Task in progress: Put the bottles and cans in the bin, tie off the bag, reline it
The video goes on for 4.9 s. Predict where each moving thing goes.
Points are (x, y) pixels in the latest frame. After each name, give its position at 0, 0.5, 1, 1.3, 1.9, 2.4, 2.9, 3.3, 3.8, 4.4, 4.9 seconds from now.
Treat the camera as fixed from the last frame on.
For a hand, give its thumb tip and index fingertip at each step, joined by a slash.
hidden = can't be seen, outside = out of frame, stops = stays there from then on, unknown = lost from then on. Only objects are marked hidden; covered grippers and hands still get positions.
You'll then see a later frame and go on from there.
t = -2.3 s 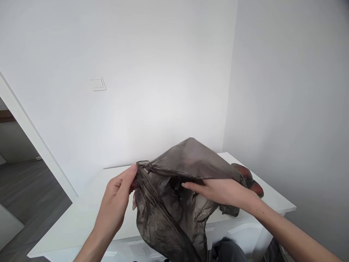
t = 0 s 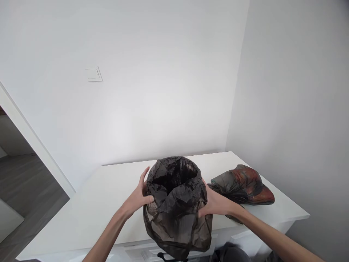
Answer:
black trash bag liner: (176, 204) (177, 195) (173, 176) (191, 156) (207, 149) stops
small brown bin: (174, 195) (174, 195) (174, 181) (192, 168) (205, 163) stops
left hand: (155, 195)/(150, 167) (149, 220)/(146, 192) (144, 205)/(145, 198) (144, 206)/(145, 200) (145, 209)/(146, 203) (144, 208)/(145, 203) (144, 209)/(145, 204) (144, 209)/(146, 204) (144, 208)/(146, 204) (143, 210)/(145, 206) (143, 212)/(145, 207)
right hand: (196, 217)/(190, 175) (206, 206)/(201, 172) (176, 175)/(178, 175) (192, 154)/(193, 153) (194, 193)/(194, 194) (196, 203)/(197, 207) (197, 204)/(198, 208) (196, 204)/(198, 207) (221, 197)/(220, 190) (224, 203)/(224, 199) (224, 203)/(225, 199)

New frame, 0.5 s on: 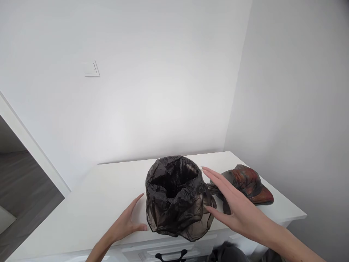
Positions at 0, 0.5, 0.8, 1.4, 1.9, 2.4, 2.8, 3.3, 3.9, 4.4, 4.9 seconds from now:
black trash bag liner: (177, 196) (172, 176) (190, 156) (206, 149) stops
small brown bin: (174, 194) (174, 182) (191, 168) (204, 162) stops
black translucent trash bag: (245, 186) (245, 186) (245, 186) (245, 186) (245, 186) (245, 186) (245, 186) (241, 184) (240, 188) (240, 191) (240, 192)
left hand: (147, 222)/(144, 193) (142, 206)/(143, 199) (142, 206)/(143, 201) (143, 210)/(144, 204) (142, 209)/(143, 203) (142, 210)/(143, 204) (142, 210)/(144, 205) (142, 209)/(144, 204) (141, 210)/(143, 207) (141, 213)/(143, 208) (141, 212)/(143, 210)
right hand: (208, 208)/(202, 173) (176, 176)/(178, 175) (192, 154)/(193, 153) (194, 193)/(193, 194) (196, 203)/(197, 208) (196, 205)/(197, 208) (196, 204)/(197, 208) (221, 198)/(220, 190) (223, 203)/(223, 199) stops

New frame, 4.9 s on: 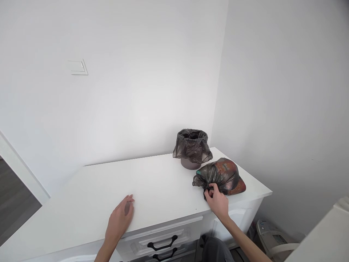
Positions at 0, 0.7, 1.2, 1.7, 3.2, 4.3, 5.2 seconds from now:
black translucent trash bag: (220, 178) (207, 180) (175, 186) (175, 188) (170, 192) (171, 201) (167, 199)
right hand: (208, 191)/(209, 188) (193, 194)/(195, 193) (173, 206)/(169, 199) (177, 202)/(175, 200) (190, 177)/(192, 187) (188, 215)/(183, 215) (189, 186)/(188, 181)

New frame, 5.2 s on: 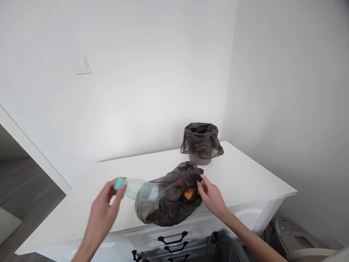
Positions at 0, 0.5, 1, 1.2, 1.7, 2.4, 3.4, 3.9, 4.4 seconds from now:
black translucent trash bag: (174, 196) (173, 190) (170, 193) (170, 193) (170, 195) (170, 191) (167, 198) (164, 200) (164, 199)
clear bottle with teal cap: (141, 191) (108, 175) (111, 172) stops
clear bottle with teal cap: hidden hidden hidden hidden (165, 195) hidden (136, 189) (89, 187) (96, 182)
left hand: (125, 186)/(124, 181) (106, 165)/(102, 168) (106, 160)/(91, 159) (145, 176)/(146, 174) (157, 198)/(155, 202) (157, 186)/(157, 187) (116, 180)/(116, 173) (82, 173)/(76, 166) (93, 166)/(86, 165)
right hand: (198, 184)/(196, 178) (194, 188)/(196, 176) (194, 187)/(195, 175) (192, 188)/(195, 175) (188, 194)/(193, 176) stops

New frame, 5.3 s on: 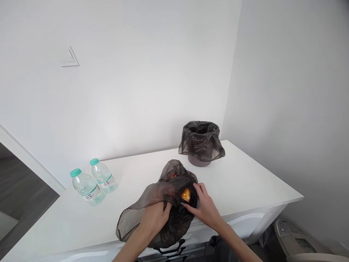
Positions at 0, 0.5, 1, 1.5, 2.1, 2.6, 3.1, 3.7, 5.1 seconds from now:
black translucent trash bag: (162, 202) (162, 200) (165, 204) (157, 215) (158, 215) (164, 204) (162, 203) (170, 201) (163, 211)
orange soda can: hidden hidden (153, 221) (69, 218) (74, 213) stops
orange soda can: (185, 195) (185, 195) (185, 195) (185, 195) (185, 195) (185, 195) (185, 192) (143, 224) (104, 196)
right hand: (187, 202)/(190, 183) (187, 201)/(190, 184) (186, 206)/(187, 183) (187, 205)/(187, 184) (187, 204)/(188, 182) (189, 206)/(188, 182) (194, 204)/(189, 180) stops

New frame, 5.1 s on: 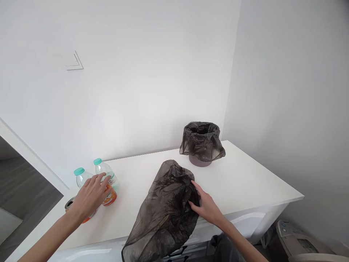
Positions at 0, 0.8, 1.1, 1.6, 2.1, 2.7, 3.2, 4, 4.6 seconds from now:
black translucent trash bag: (165, 210) (165, 229) (159, 233) (159, 221) (167, 210) (160, 216) (164, 216) (163, 210) (165, 197)
left hand: (108, 187)/(112, 182) (109, 258)/(122, 257) (143, 247)/(149, 217) (159, 201)/(155, 187) (161, 200)/(163, 187) (146, 213)/(154, 199) (146, 195)/(138, 187) (145, 179)/(140, 169) (151, 191)/(150, 186)
right hand: (192, 202)/(191, 180) (197, 252)/(188, 228) (174, 228)/(168, 210) (168, 216)/(166, 200) (177, 190)/(182, 180) (186, 200)/(185, 189) (189, 200)/(187, 184) (191, 200)/(190, 187) (190, 188)/(192, 178)

